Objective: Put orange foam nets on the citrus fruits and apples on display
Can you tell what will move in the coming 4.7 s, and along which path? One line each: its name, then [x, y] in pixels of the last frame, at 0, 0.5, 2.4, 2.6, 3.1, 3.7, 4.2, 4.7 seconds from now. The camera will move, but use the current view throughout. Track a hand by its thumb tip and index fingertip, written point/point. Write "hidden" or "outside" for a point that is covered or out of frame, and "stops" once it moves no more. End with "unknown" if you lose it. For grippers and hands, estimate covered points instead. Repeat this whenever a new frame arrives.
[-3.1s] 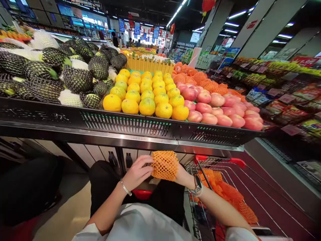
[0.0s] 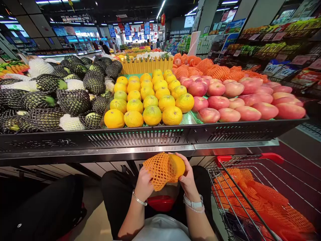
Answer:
orange foam net: [159, 171] [162, 177] [185, 165] [185, 166] [170, 168] [161, 163] [162, 167] [150, 163]
yellow citrus fruit: [175, 167] [179, 169] [184, 164] [184, 166] [170, 168] [161, 163] [162, 167] [150, 163]
left hand: [162, 175]/[164, 174] [172, 187]/[176, 169] [168, 183]/[178, 180] [162, 167]/[165, 154] [159, 162]/[166, 159] [152, 161]/[152, 153] [153, 164]/[152, 155] [139, 160]/[143, 154]
right hand: [180, 177]/[175, 154] [184, 186]/[184, 160] [193, 163]/[181, 153] [196, 165]/[185, 155] [186, 159]/[183, 161] [158, 174]/[167, 151] [157, 182]/[168, 155] [178, 162]/[170, 152]

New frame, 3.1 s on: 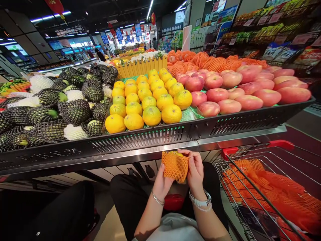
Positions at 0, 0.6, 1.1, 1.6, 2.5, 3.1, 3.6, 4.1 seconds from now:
orange foam net: [175, 166] [166, 163] [167, 166] [155, 163] [162, 173] [161, 168] [166, 171] [202, 127]
yellow citrus fruit: [175, 166] [166, 163] [167, 166] [155, 163] [161, 172] [158, 165] [166, 168] [209, 127]
left hand: [164, 162]/[170, 158] [157, 161]/[156, 153] [158, 165]/[156, 155] [144, 161]/[147, 156] [155, 182]/[153, 159] [167, 180]/[156, 157] [173, 179]/[159, 152] [134, 162]/[137, 158]
right hand: [190, 156]/[187, 158] [164, 174]/[170, 150] [164, 182]/[171, 154] [182, 159]/[173, 151] [165, 151]/[161, 153] [172, 158]/[166, 149] [163, 171]/[160, 157] [189, 130]/[229, 114]

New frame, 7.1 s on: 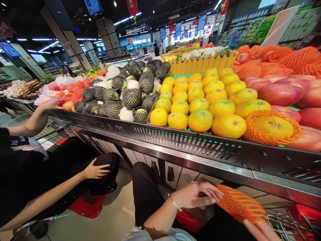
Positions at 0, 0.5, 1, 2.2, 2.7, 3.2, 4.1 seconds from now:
orange foam net: [240, 204] [226, 209] [234, 215] [191, 177] [180, 169] [175, 170] [166, 161]
left hand: [218, 202]/[223, 198] [210, 183]/[209, 187] [213, 189]/[208, 184] [195, 185]/[197, 173] [183, 172]/[177, 162] [175, 166]/[175, 158] [153, 160]/[164, 148]

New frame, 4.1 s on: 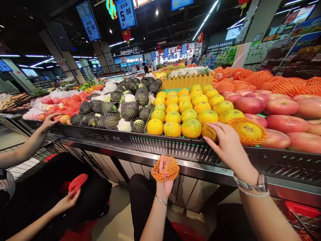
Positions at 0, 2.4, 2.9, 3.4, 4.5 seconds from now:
orange foam net: [165, 169] [186, 183] [178, 183] [170, 183] [185, 191]
yellow citrus fruit: [211, 131] [202, 177] [194, 188] [170, 172] [190, 184]
left hand: [152, 168]/[162, 156] [195, 192]/[195, 173] unknown
right hand: [205, 136]/[206, 124] [204, 181]/[212, 169] [209, 199]/[203, 171] [186, 190]/[186, 180] [207, 193]/[207, 193]

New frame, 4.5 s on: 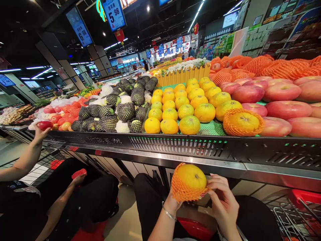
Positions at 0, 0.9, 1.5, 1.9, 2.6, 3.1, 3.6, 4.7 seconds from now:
orange foam net: [186, 187] [186, 186] [193, 204] [194, 202] [195, 185] [186, 182] [179, 179] [183, 188]
yellow citrus fruit: [191, 179] [194, 183] [201, 208] [202, 206] [202, 189] [187, 187] [176, 181] [183, 188]
left hand: [182, 180]/[183, 168] [183, 187]/[185, 180] unknown
right hand: [207, 188]/[207, 188] [207, 184]/[205, 188] [199, 185]/[192, 186] [202, 181]/[198, 184] [209, 173]/[206, 175] [198, 179]/[192, 180] [178, 191]/[184, 174] [181, 203]/[192, 174]

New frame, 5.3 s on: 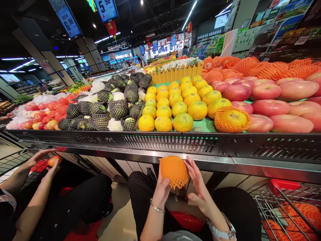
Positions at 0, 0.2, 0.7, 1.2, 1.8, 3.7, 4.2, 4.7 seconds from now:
orange foam net: [174, 171] [159, 163] [192, 174] [236, 146] [206, 115] [205, 120] stops
yellow citrus fruit: [174, 171] [159, 163] [191, 174] [236, 146] [205, 115] [206, 119] stops
left hand: [167, 177]/[166, 159] [157, 171]/[158, 159] [166, 186]/[178, 165] [177, 186]/[188, 165] [195, 125]/[182, 112] [172, 159]/[176, 160] [175, 164]/[179, 165] [183, 167]/[185, 162]
right hand: [188, 195]/[189, 162] [177, 185]/[181, 162] [178, 190]/[206, 165] [210, 158]/[264, 145] [206, 125]/[199, 110] unknown

